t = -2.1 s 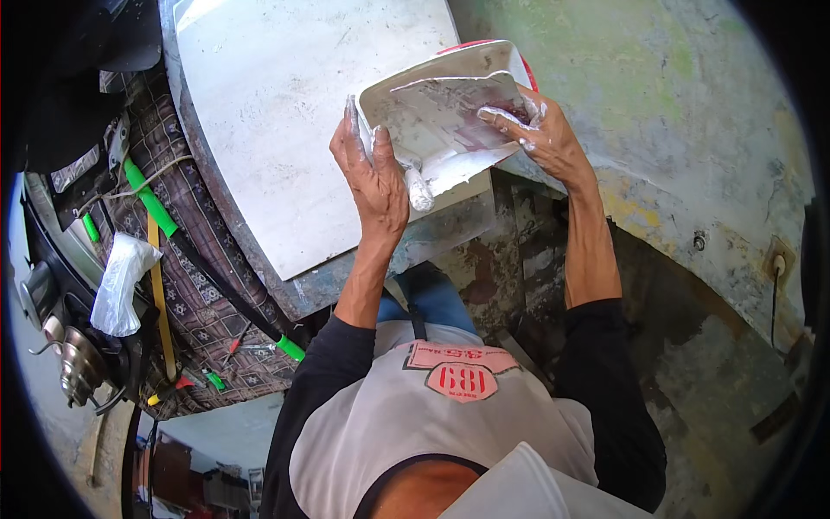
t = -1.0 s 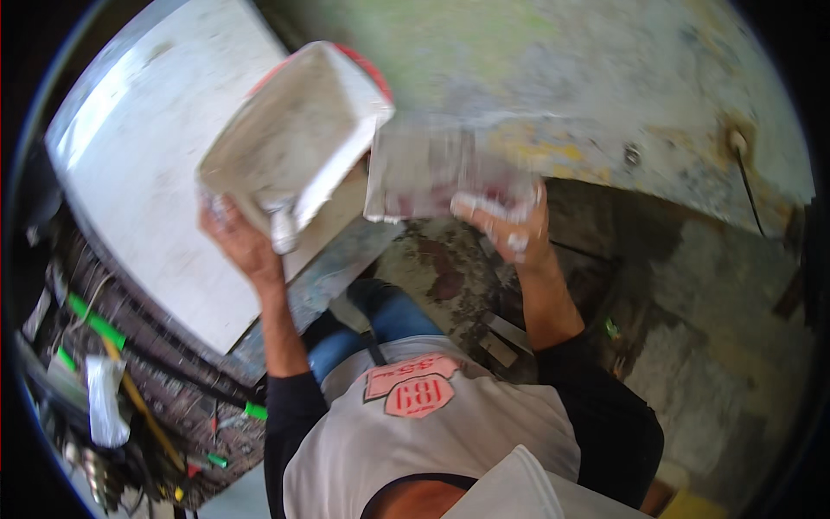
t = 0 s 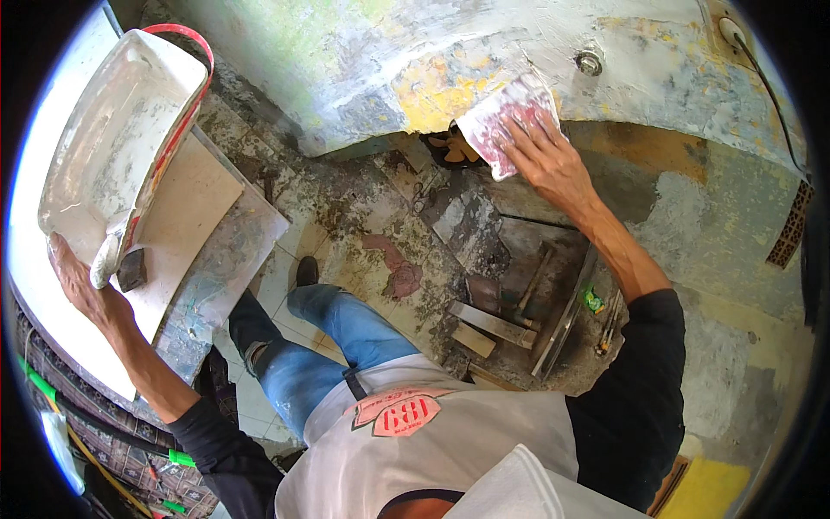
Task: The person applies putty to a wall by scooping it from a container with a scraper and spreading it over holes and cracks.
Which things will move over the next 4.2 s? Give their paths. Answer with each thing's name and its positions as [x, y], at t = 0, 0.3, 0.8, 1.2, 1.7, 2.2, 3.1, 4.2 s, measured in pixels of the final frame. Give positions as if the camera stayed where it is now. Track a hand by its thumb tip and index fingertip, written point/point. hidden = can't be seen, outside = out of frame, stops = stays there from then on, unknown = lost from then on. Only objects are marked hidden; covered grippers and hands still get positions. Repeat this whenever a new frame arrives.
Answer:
white plastic tub with red handle: [123, 145] [125, 147] [133, 143] [131, 154] [132, 152] [138, 148] [142, 144] [140, 121]
flat red putty-smeared scraper sheet: [508, 123] [509, 147] [488, 130] [478, 96] [464, 68] [416, 79] [454, 84] [589, 168]
left hand: [88, 254]/[55, 229] [87, 244]/[63, 223] [106, 239]/[76, 219] [73, 225]/[65, 214] [72, 232]/[73, 211] [75, 228]/[71, 203] [68, 211]/[75, 190] [74, 187]/[71, 173]
right hand: [522, 160]/[508, 144] [531, 192]/[522, 165] [488, 143]/[498, 138] [451, 97]/[466, 100] [426, 75]/[464, 70] [396, 98]/[422, 62] [431, 111]/[447, 73] [566, 193]/[597, 161]

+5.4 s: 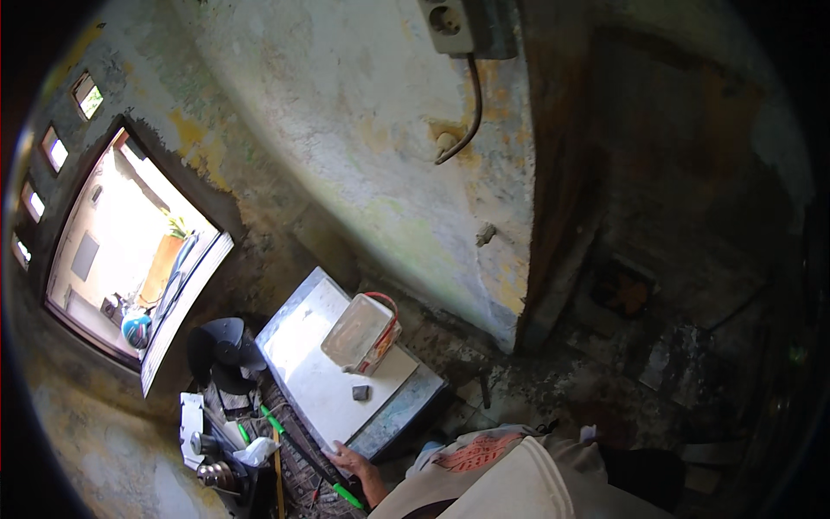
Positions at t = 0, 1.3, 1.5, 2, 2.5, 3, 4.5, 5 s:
white plastic tub with red handle: [361, 332] [363, 330] [361, 339] [349, 339] [342, 335] [309, 329] stops
flat red putty-smeared scraper sheet: hidden [392, 323] [380, 320] [396, 359] [406, 340] [409, 332] [370, 118] [391, 167]
metal putty knife: hidden [372, 367] [379, 376] [387, 388] [390, 380] stops
left hand: [336, 438]/[325, 444] [343, 343]/[344, 338] [349, 354]/[351, 349] [358, 362]/[357, 353] [354, 356]/[357, 352] [340, 358]/[332, 351] unknown
right hand: [570, 399]/[569, 394] [395, 328]/[400, 312] [382, 320]/[383, 305] [395, 356]/[394, 344] [404, 331]/[412, 320] [419, 327]/[421, 321] [379, 120]/[378, 110] [389, 172]/[396, 164]

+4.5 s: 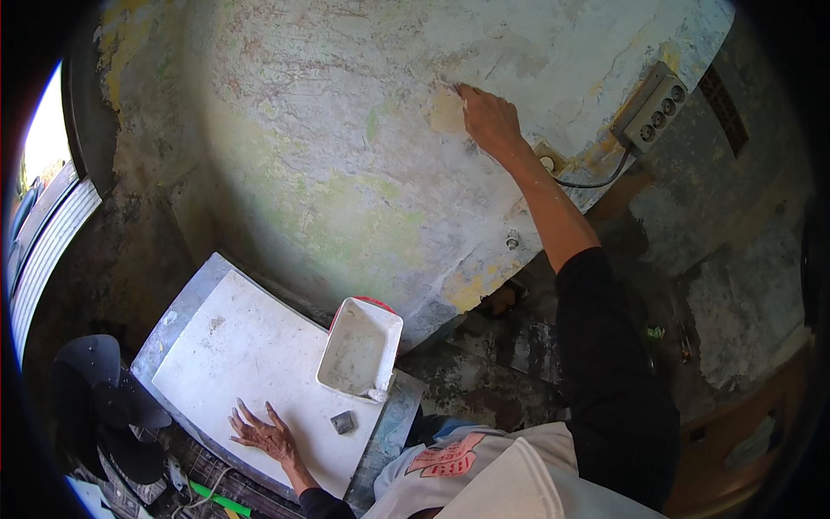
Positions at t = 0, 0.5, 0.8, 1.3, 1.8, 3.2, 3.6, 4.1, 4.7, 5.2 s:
white plastic tub with red handle: [359, 348] [359, 348] [359, 348] [359, 348] [359, 348] [371, 334] [369, 332] [372, 326] [366, 334] [361, 335]
flat red putty-smeared scraper sheet: [456, 90] [430, 145] [418, 273] [361, 371] [253, 365] [290, 350] [292, 346] [293, 345] [296, 345] [300, 341]
metal putty knife: [373, 393] [373, 393] [373, 393] [376, 392] [379, 391] [365, 391] [348, 363] [343, 382] [357, 320] [362, 372]
right hand: [477, 100]/[470, 88] [433, 151]/[432, 144] [439, 277]/[436, 272] [393, 383]/[383, 367] [387, 403]/[374, 383] [371, 378]/[368, 378] [356, 359]/[357, 357] [349, 376]/[346, 373] [362, 337]/[363, 332] [369, 366]/[365, 357]

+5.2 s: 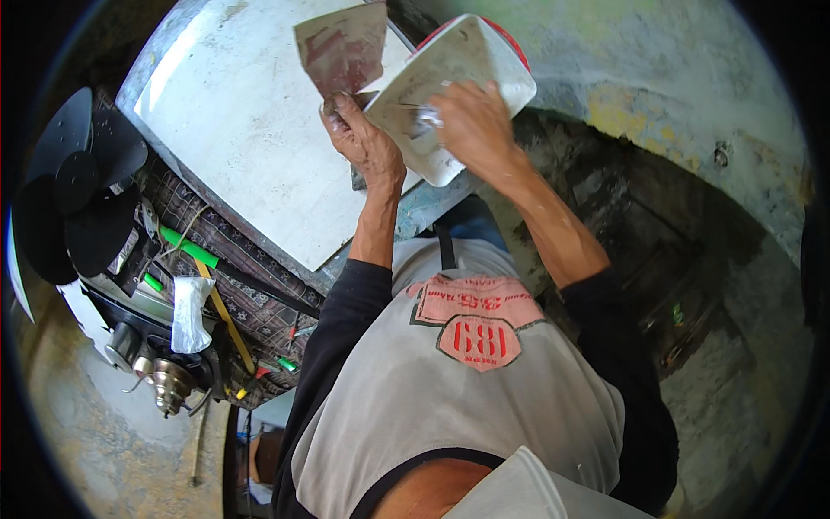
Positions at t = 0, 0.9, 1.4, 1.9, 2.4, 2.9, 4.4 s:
white plastic tub with red handle: [449, 93] [496, 133] stops
flat red putty-smeared scraper sheet: [342, 49] [469, 174] [513, 147] [702, 188] [679, 281] [493, 171] hidden
metal putty knife: [423, 117] [567, 216] [609, 184] [656, 249] [662, 258] [807, 245] [649, 248]
left hand: [337, 95]/[351, 89] [378, 166]/[403, 142] [403, 154]/[409, 106] [612, 213]/[630, 116] [581, 281]/[645, 305] [436, 207]/[436, 166] unknown
right hand: [437, 118]/[437, 103] [564, 218]/[582, 222] [589, 202]/[599, 183] [654, 281]/[665, 247] [658, 285]/[671, 257] [800, 262]/[807, 236] [639, 258]/[649, 246]

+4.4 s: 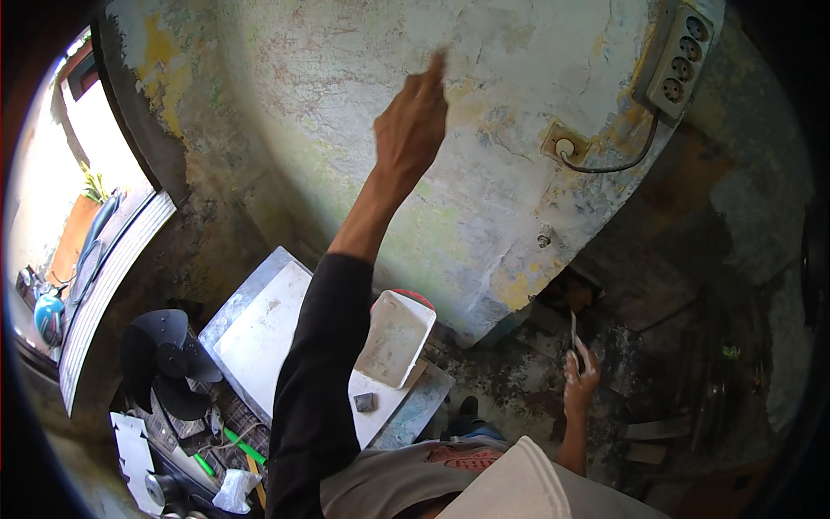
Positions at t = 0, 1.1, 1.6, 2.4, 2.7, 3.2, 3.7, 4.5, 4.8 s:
flat red putty-smeared scraper sheet: [440, 62] [468, 104] [458, 57] [467, 63] [447, 86] [468, 5] [570, 102] [491, 165] [485, 217]
metal putty knife: [573, 340] [587, 348] [587, 350] [590, 354] [589, 353] [594, 355] [591, 356] [597, 320] [566, 294]
left hand: [442, 107]/[444, 64] [446, 117]/[478, 103] [437, 71]/[474, 58] [449, 83]/[485, 68] [440, 106]/[446, 78] [476, 22]/outside [549, 120]/[569, 86] [467, 175]/[466, 157] [458, 237]/[457, 217]
right hand: [570, 352]/[575, 339] [583, 358]/[587, 349] [583, 358]/[586, 351] [586, 366]/[591, 357] [585, 363]/[590, 355] [590, 367]/[594, 358] [587, 367]/[592, 361] [588, 345]/[596, 332] [571, 337]/[580, 312]

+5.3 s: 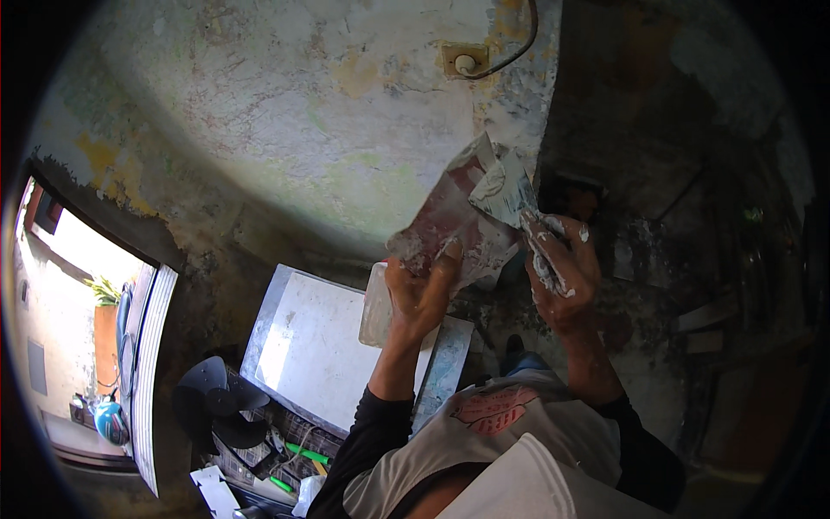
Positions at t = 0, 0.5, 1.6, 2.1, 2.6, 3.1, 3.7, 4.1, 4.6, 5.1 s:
flat red putty-smeared scraper sheet: [454, 221] [434, 216] [456, 245] [496, 285] [451, 303] [439, 319] [477, 302] [479, 293] [486, 270] [488, 270]
metal putty knife: [515, 201] [566, 208] [533, 262] [584, 201] [615, 180] [590, 175] outside outside outside outside
left hand: [446, 249]/[448, 228] [409, 235]/[410, 208] [448, 271]/[439, 246] [482, 308]/[483, 274] [436, 319]/[431, 298] [428, 330]/[414, 320] [474, 319]/[453, 312] [477, 309]/[454, 305] [480, 286]/[458, 281] [484, 282]/[462, 280]
right hand: [534, 254]/[531, 222] [575, 238]/[577, 220] [553, 296]/[550, 276] [592, 235]/[603, 226] [623, 216]/[637, 205] [608, 198]/[618, 175] [601, 2]/outside outside outside outside

